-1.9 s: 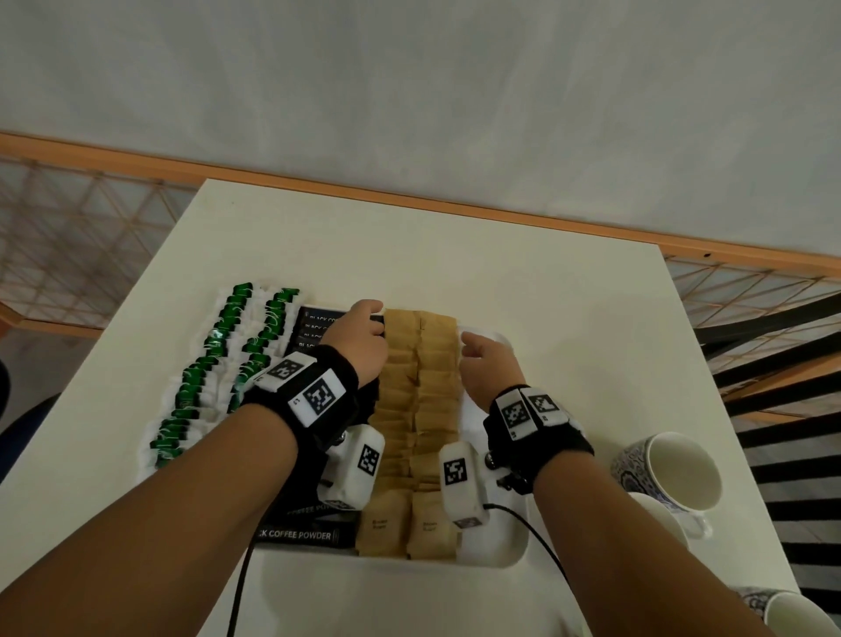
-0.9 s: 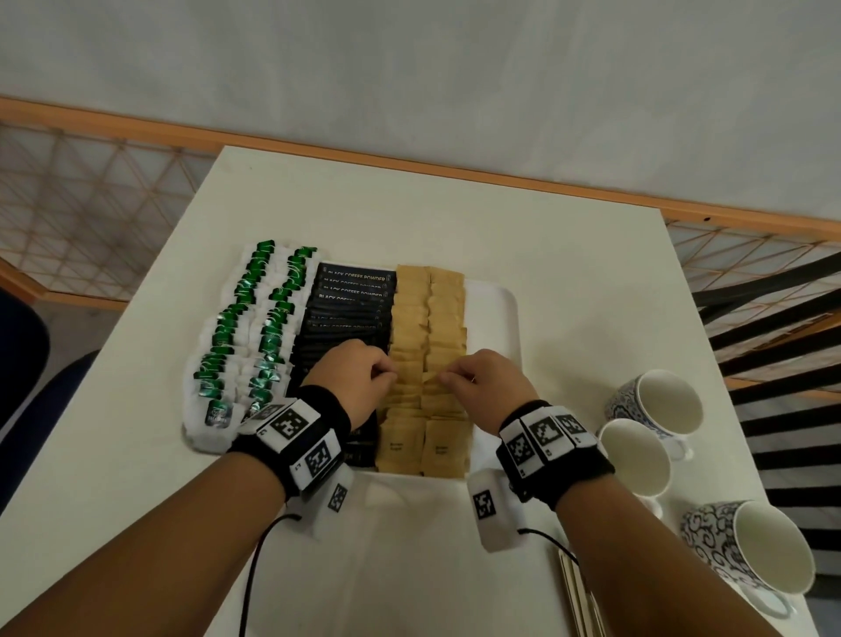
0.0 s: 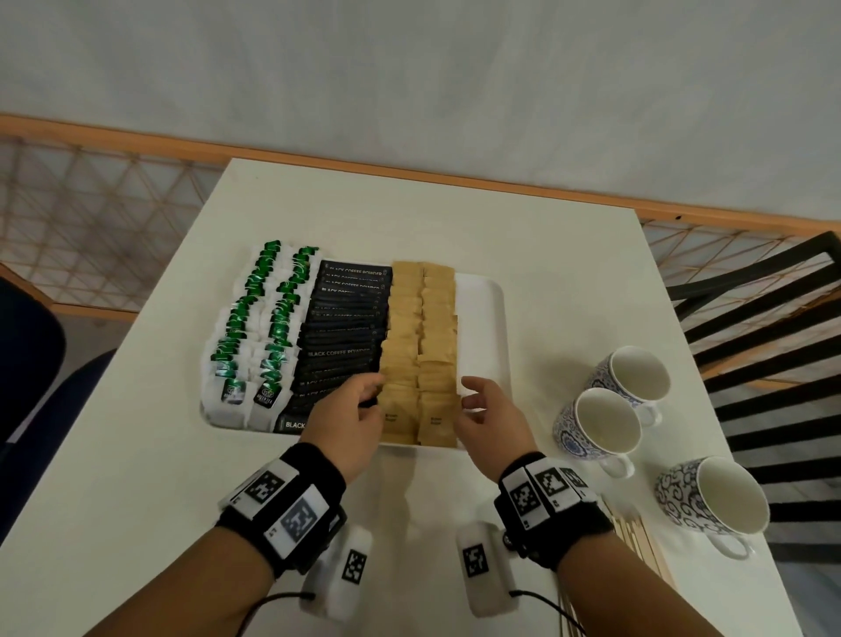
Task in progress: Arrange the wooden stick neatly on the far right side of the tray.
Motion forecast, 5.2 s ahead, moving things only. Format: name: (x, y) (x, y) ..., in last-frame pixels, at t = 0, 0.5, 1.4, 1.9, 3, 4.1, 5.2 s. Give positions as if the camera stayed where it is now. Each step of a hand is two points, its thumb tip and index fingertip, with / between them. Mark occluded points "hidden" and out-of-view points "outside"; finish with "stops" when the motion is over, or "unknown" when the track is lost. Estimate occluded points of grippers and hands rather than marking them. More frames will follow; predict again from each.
bunch of wooden stir sticks: (633, 549) (633, 549) (633, 549) (516, 560) (395, 515) (433, 542) (458, 551)
bunch of wooden stir sticks: hidden hidden hidden hidden hidden (434, 601) (464, 598)
left hand: (373, 404)/(381, 372) (387, 437)/(407, 424) (538, 602)/(544, 570) (491, 599)/(498, 610) (353, 418)/(366, 365) outside/(399, 462) (452, 624)/(442, 477)
right hand: (458, 411)/(459, 380) (487, 466)/(476, 429) (675, 623)/(671, 573) (516, 624)/(526, 531) (408, 558)/(394, 464) (465, 625)/(473, 467) (502, 568)/(484, 497)

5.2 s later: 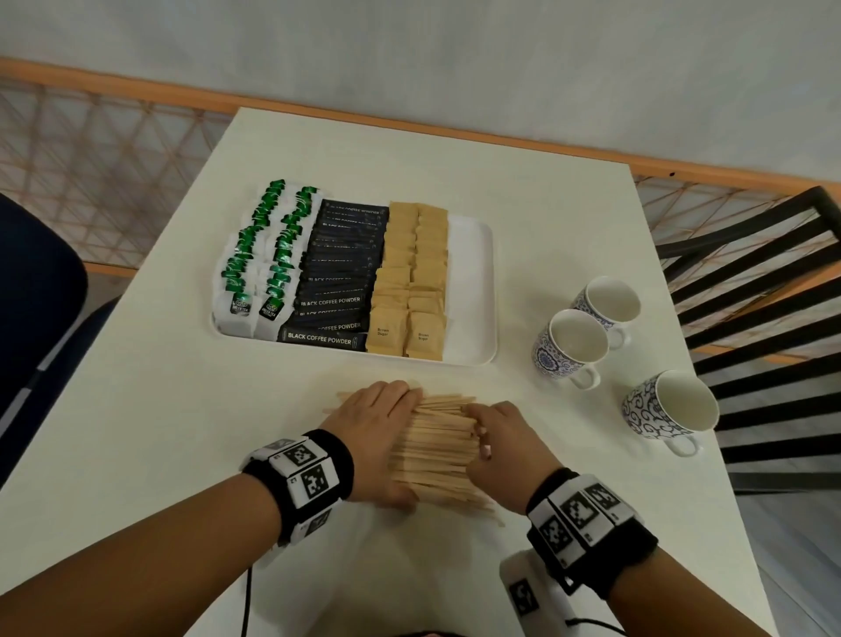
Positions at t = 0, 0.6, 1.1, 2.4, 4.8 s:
bunch of wooden stir sticks: (436, 440) (415, 430) (418, 424) (427, 391) hidden
bunch of wooden stir sticks: (440, 479) (417, 487) stops
left hand: (428, 495)/(426, 381) (401, 452)/(408, 396) (417, 442)/(406, 410) (409, 407)/(415, 391) (457, 330)/(430, 343)
right hand: (475, 456)/(464, 403) (421, 460)/(417, 392) (424, 449)/(428, 415) (414, 408)/(424, 376) (397, 380)/(396, 362)

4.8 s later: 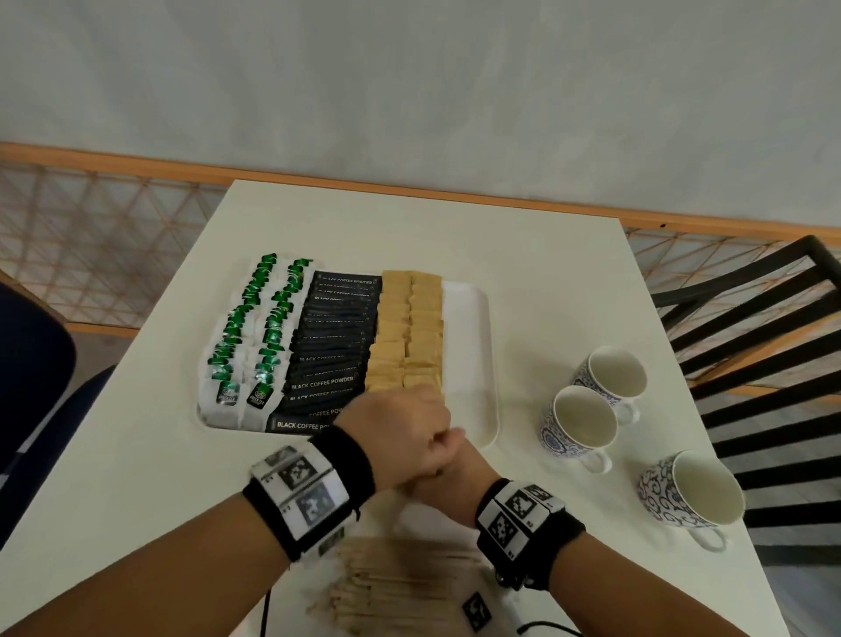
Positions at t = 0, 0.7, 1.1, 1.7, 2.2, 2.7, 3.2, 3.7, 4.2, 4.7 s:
bunch of wooden stir sticks: hidden (465, 306) (469, 308) (469, 324) stops
bunch of wooden stir sticks: (407, 586) hidden hidden hidden hidden hidden hidden hidden (414, 587) (422, 554)
left hand: (456, 426)/(427, 439) (459, 285)/(461, 294) (463, 278)/(475, 293) (461, 317)/(463, 283) (463, 362)/(467, 288) (464, 364)/(463, 288) (446, 286)/(458, 278) (452, 281)/(467, 262) (369, 593)/(386, 481) (384, 588)/(400, 533)
right hand: (395, 474)/(392, 453) (452, 333)/(461, 340) (462, 332)/(481, 319) (488, 353)/(482, 349) (493, 360)/(484, 341) (461, 359)/(479, 339) (479, 368)/(483, 338) (481, 370)/(488, 333) (439, 632)/(428, 508) (441, 595)/(435, 540)

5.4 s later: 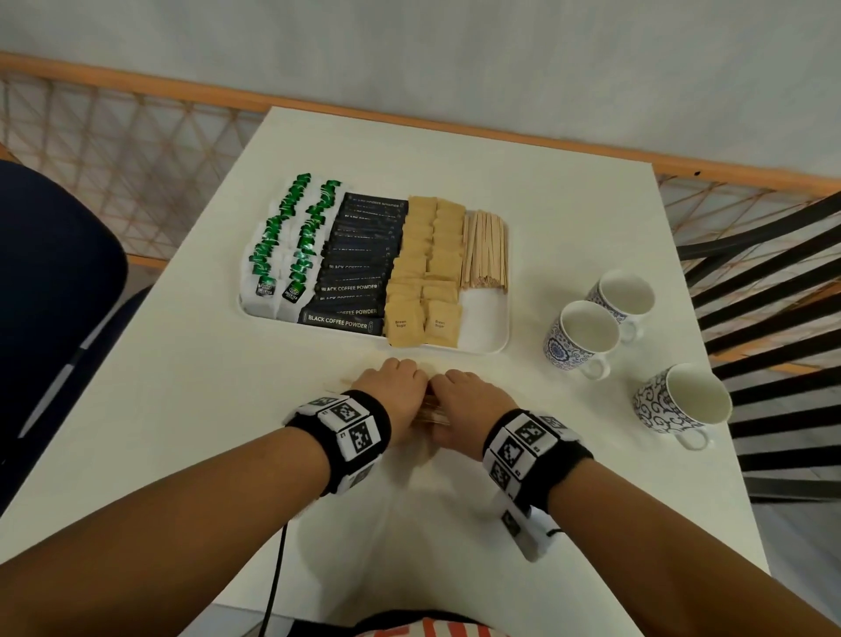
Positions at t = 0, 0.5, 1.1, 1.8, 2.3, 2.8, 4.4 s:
bunch of wooden stir sticks: (428, 408) (425, 411) (425, 404) (433, 346) (445, 318) hidden (437, 363)
left hand: (418, 407)/(418, 382) (423, 418)/(417, 389) (423, 427)/(411, 405) (444, 372)/(435, 360) (470, 347)/(450, 352) unknown
right hand: (428, 422)/(431, 392) (421, 419)/(429, 395) (422, 415)/(429, 390) (432, 321)/(442, 316) (439, 238)/(425, 267) (394, 330)/(390, 338) (416, 350)/(415, 347)

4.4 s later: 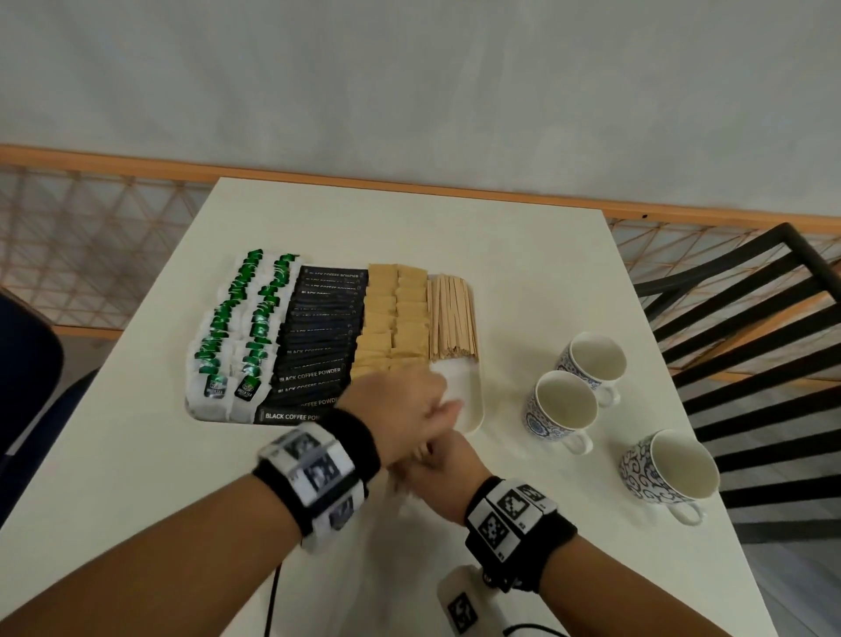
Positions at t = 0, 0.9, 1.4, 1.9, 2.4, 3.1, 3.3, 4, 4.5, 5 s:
bunch of wooden stir sticks: (410, 470) (441, 374) (449, 382) (455, 379) (454, 379) (451, 379) (452, 378) (452, 382) (448, 376) (448, 376)
left hand: (468, 400)/(428, 413) (443, 347)/(446, 351) (448, 379)/(440, 330) (475, 421)/(449, 336) (475, 415)/(446, 334) (465, 386)/(442, 334) (440, 347)/(442, 311) (445, 332)/(453, 314) (373, 347)/(372, 329) (378, 422)/(363, 377)
right hand: (387, 451)/(385, 447) (441, 360)/(446, 363) (460, 361)/(458, 354) (463, 323)/(461, 310) (461, 330)/(463, 316) (465, 360)/(465, 342) (474, 342)/(478, 327) (469, 326)/(469, 319) (452, 329)/(450, 312) (381, 414)/(384, 407)

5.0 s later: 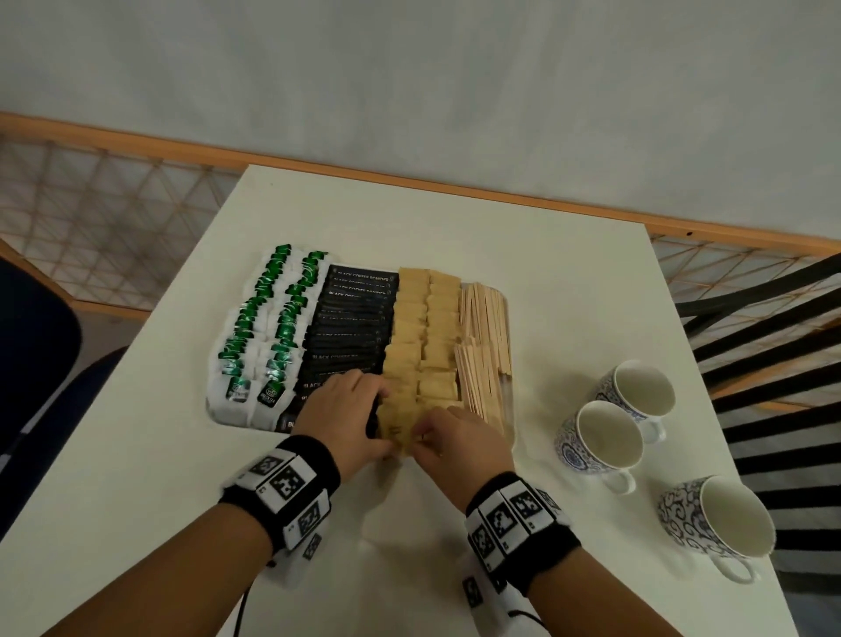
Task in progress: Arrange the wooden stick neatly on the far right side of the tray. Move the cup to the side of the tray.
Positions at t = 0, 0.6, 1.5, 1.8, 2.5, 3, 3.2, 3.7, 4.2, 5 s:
white tray of sachets: (365, 352) (365, 352) (365, 352) (365, 352) (363, 355) (364, 356) (363, 345) (365, 267) (371, 230) (371, 231)
yellow-brown sugar packets: (423, 355) (421, 355) (423, 357) (423, 357) (423, 357) (420, 359) (419, 349) (414, 272) (415, 236) (418, 237)
bunch of wooden stir sticks: (485, 324) (485, 324) (485, 324) (485, 324) (485, 324) (487, 325) (484, 318) (473, 254) (470, 219) (470, 219)
bunch of wooden stir sticks: (478, 387) (478, 387) (478, 387) (478, 387) (478, 387) (481, 400) (476, 390) (465, 307) (462, 264) (463, 264)
left hand: (406, 441)/(391, 390) (406, 420)/(405, 387) (355, 444)/(344, 459) (233, 454)/(219, 441) (208, 447)/(206, 428) (210, 409)/(215, 396) (212, 396)/(218, 383) (239, 306)/(241, 297) (255, 268)/(258, 261) (317, 366)/(313, 350)
right hand: (409, 434)/(412, 425) (433, 424)/(426, 417) (507, 518)/(497, 512) (522, 488)/(528, 472) (509, 450)/(514, 455) (512, 446)/(505, 434) (509, 434)/(502, 420) (491, 341)/(487, 336) (489, 295)/(486, 290) (491, 352)/(485, 335)

